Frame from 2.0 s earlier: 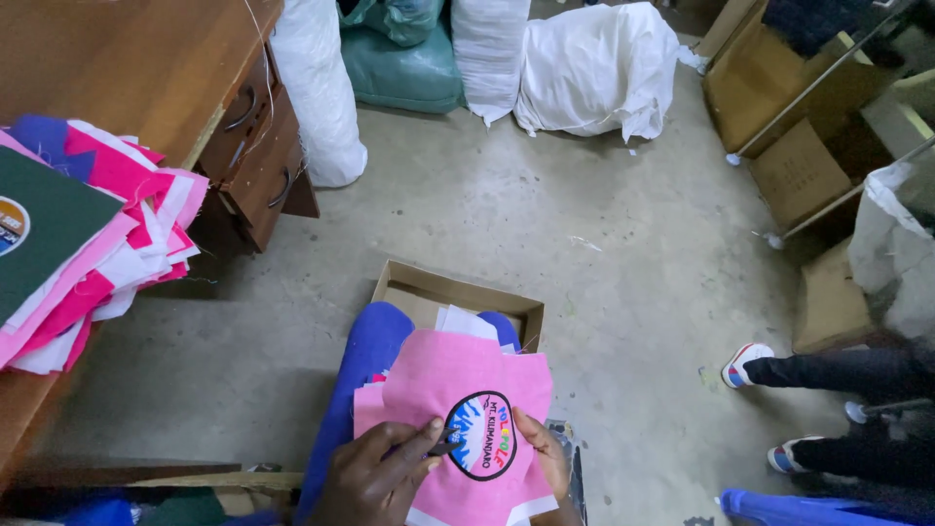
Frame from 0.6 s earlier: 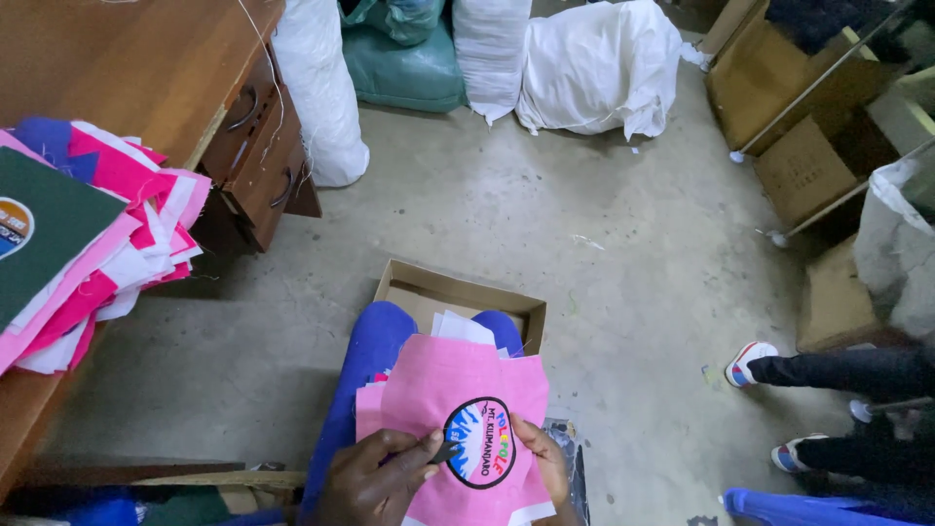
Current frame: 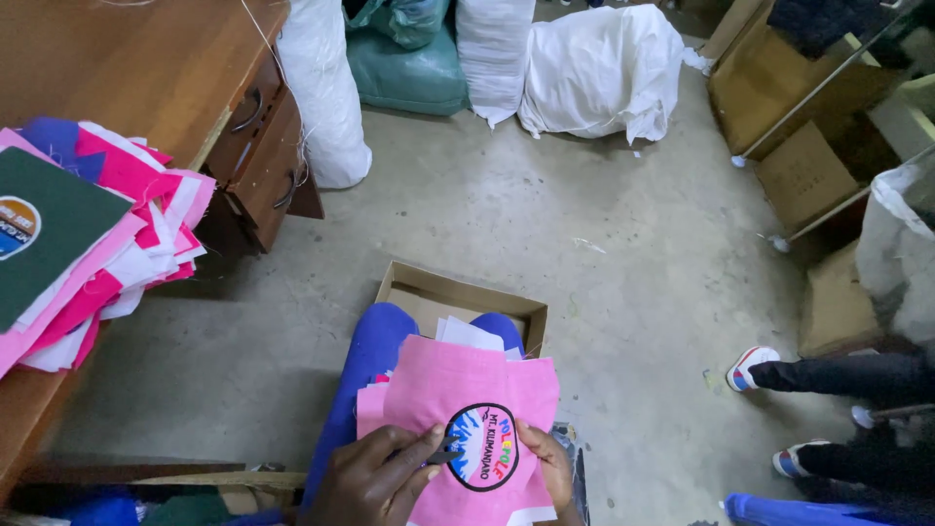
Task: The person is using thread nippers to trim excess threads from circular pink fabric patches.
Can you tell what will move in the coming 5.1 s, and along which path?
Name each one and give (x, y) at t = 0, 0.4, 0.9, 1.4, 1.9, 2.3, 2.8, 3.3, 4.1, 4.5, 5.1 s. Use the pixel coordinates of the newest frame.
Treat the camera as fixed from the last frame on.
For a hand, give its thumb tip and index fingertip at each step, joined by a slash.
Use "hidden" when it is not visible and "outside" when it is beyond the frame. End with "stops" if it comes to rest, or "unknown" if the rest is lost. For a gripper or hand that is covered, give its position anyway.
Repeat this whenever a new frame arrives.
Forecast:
black thread nippers: (441, 454) (442, 457) (444, 459) (442, 445) (442, 440) (446, 442) (445, 443) (457, 461) (441, 446) (454, 455) (464, 459)
left hand: (430, 469)/(436, 434) (431, 472)/(441, 435) (435, 480)/(446, 440) (430, 459)/(438, 424) (435, 457)/(443, 423) (431, 459)/(443, 420) (433, 465)/(444, 428) (446, 478)/(453, 441) (435, 462)/(448, 446) (443, 474)/(446, 443) (451, 474)/(459, 452)
right hand: (524, 430)/(493, 424) (523, 429)/(497, 424) (519, 431)/(489, 426) (502, 414)/(489, 394) (486, 517)/(474, 465) (506, 427)/(495, 419) (510, 419)/(490, 406) (499, 423)/(488, 409) (493, 428)/(481, 411) stops

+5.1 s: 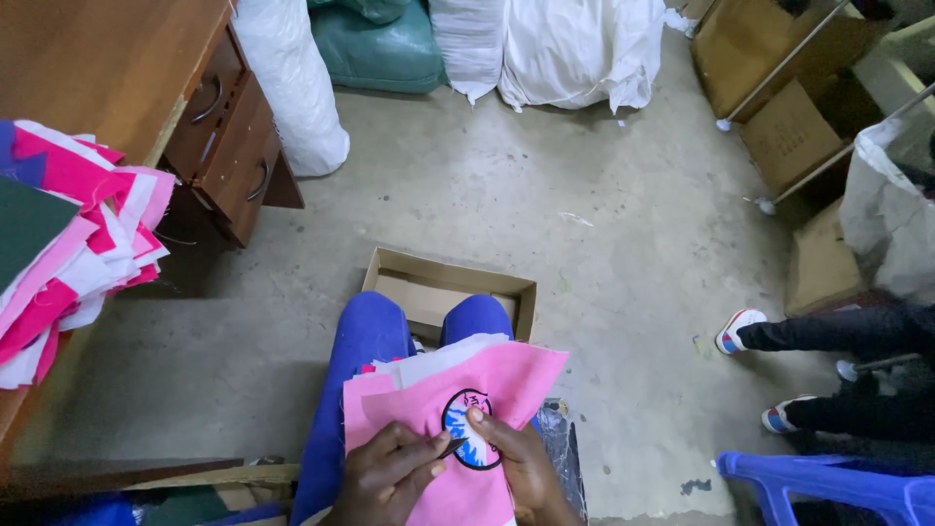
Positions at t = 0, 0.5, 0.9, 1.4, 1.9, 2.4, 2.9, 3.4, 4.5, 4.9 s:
black thread nippers: (450, 447) (443, 445) (443, 444) (448, 450) (445, 443) (440, 453) (434, 446) (444, 442) (431, 410) (441, 417)
pink fabric with circular patch: (467, 428) (466, 430) (468, 430) (465, 429) (469, 434) (467, 436) (467, 438) (469, 439) (454, 406) (467, 390)
left hand: (438, 463)/(445, 440) (428, 467)/(430, 437) (430, 463)/(433, 438) (435, 469)/(441, 438) (431, 463)/(435, 438) (430, 472)/(436, 438) (428, 469)/(434, 432) (432, 458)/(438, 436) (430, 420)/(450, 386) (430, 412)/(446, 378)
right hand: (478, 416)/(465, 401) (479, 419)/(465, 404) (476, 422)/(466, 396) (480, 417)/(462, 407) (481, 425)/(466, 405) (481, 426)/(471, 393) (481, 430)/(468, 395) (477, 430)/(465, 397) (492, 398)/(470, 410) (500, 389)/(474, 388)

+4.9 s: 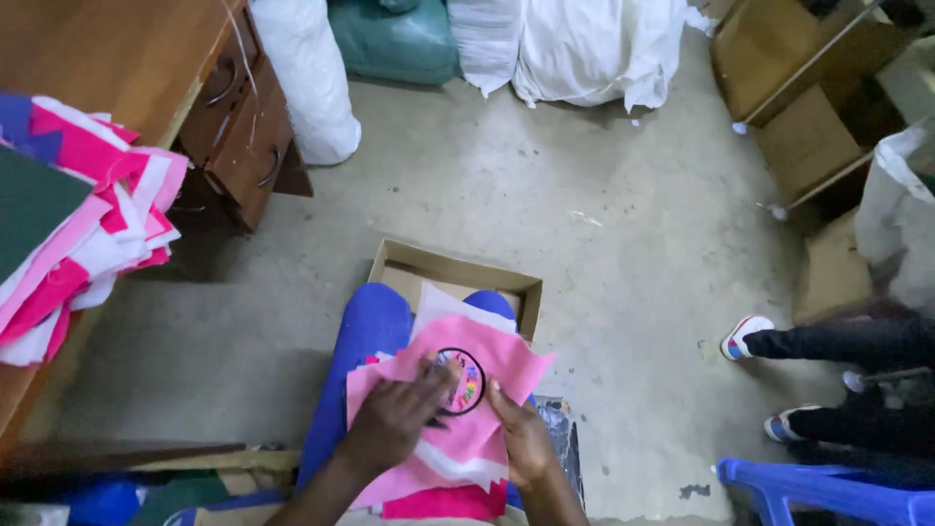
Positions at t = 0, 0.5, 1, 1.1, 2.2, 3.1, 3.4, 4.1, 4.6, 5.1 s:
black thread nippers: (437, 416) (344, 392) (415, 452) (377, 417) (381, 401) (12, 283) (408, 431) (423, 433) (438, 426) (440, 427)
pink fabric with circular patch: (457, 389) (440, 425) (413, 425) (414, 428) (406, 419) (350, 408) stops
green fabric with circular patch: (26, 205) (26, 205) (26, 205) (26, 205) (26, 205) outside (391, 378) (429, 425) (440, 428) (440, 429)
left hand: (427, 411)/(442, 378) (360, 385)/(353, 347) (421, 448)/(443, 433) (384, 426)/(384, 403) (365, 412)/(371, 374) (50, 306)/(32, 273) (390, 427)/(402, 422) (427, 455)/(429, 404) (428, 453)/(430, 409) (428, 455)/(433, 414)
right hand: (496, 389)/(471, 388) (470, 423)/(465, 396) (461, 422)/(469, 397) (461, 429)/(467, 403) (486, 420)/(503, 409) (482, 390)/(472, 387) (491, 380)/(448, 372) (477, 430)/(464, 413) (488, 441)/(482, 421) (489, 443)/(480, 423)

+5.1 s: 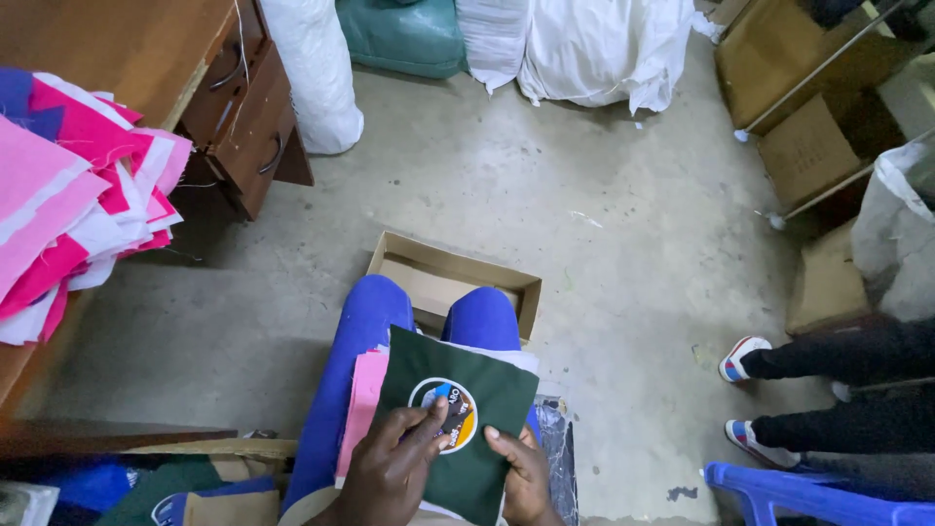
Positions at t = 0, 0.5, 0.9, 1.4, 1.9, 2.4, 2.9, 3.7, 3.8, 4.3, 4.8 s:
black thread nippers: (451, 419) (443, 411) (442, 412) (444, 413) (445, 410) (450, 437) (449, 437) (450, 430) (450, 432) (455, 440) (446, 432)
left hand: (437, 446)/(446, 406) (431, 433)/(435, 397) (431, 433)/(432, 398) (429, 432)/(437, 397) (430, 431)/(439, 394) (432, 462)/(450, 424) (422, 460)/(449, 424) (423, 455)/(446, 421) (426, 455)/(447, 422) (423, 462)/(457, 430) (431, 448)/(445, 416)
right hand: (494, 438)/(486, 416) (496, 440)/(489, 414) (500, 440)/(490, 412) (498, 439)/(487, 416) (499, 440)/(493, 417) (494, 419)/(488, 405) (493, 416)/(488, 407) (486, 421)/(480, 412) (486, 422)/(478, 411) (487, 414)/(478, 413) (493, 411)/(479, 403)

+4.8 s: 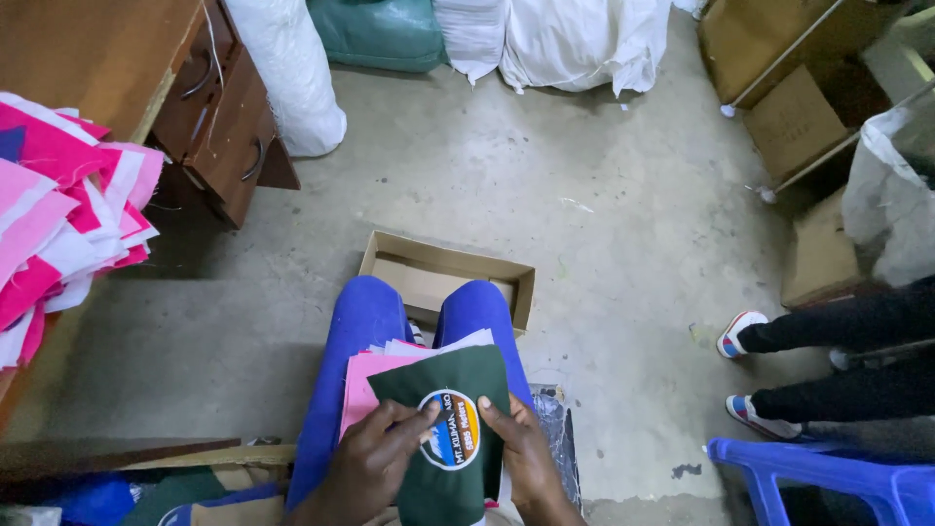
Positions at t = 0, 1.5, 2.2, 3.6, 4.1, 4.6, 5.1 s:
black thread nippers: (437, 425) (426, 411) (429, 413) (370, 374) (293, 319) outside (431, 459)
green fabric with circular patch: (447, 430) (460, 405) (460, 410) (438, 422) (443, 407) (446, 397) (462, 472)
pink fabric with circular patch: (20, 207) (20, 207) (20, 207) (20, 207) (20, 207) outside (446, 370)
left hand: (423, 442)/(435, 409) (426, 444)/(417, 386) (418, 437)/(421, 388) (379, 382)/(362, 321) (300, 317)/(305, 288) outside (424, 455)/(448, 434)
right hand: (483, 402)/(470, 395) (497, 389)/(480, 372) (503, 392)/(479, 376) (479, 391)/(462, 396) unknown

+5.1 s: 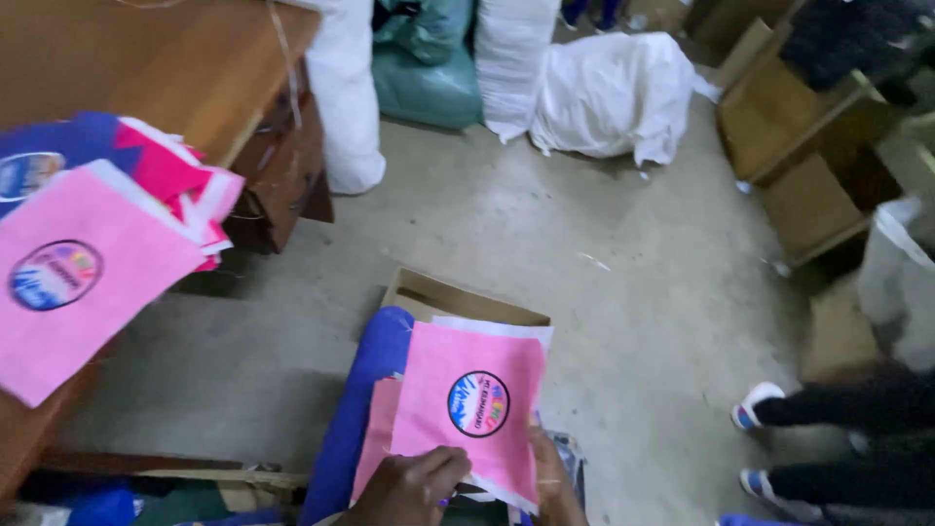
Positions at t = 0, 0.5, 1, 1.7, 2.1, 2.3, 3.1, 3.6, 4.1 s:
black thread nippers: (446, 494) (450, 437) (452, 458) (457, 455) (455, 443) (455, 448) (454, 446) (457, 448) (461, 451)
pink fabric with circular patch: (472, 405) (469, 424) (493, 421) (495, 422) (487, 434) (480, 441) (478, 444) (480, 448) (488, 451)
left hand: (438, 489)/(465, 470) (447, 466)/(446, 406) (434, 478)/(452, 440) (437, 470)/(456, 445) (446, 464)/(455, 427) (444, 468)/(454, 430) (443, 462)/(452, 431) (447, 464)/(453, 432) (448, 466)/(459, 437)
right hand: (528, 433)/(513, 421) (513, 429)/(484, 418) (540, 426)/(506, 413) (539, 431)/(507, 419) (519, 453)/(493, 430) (507, 459)/(488, 425) (510, 451)/(480, 442) (509, 456)/(483, 437) (516, 460)/(485, 441)

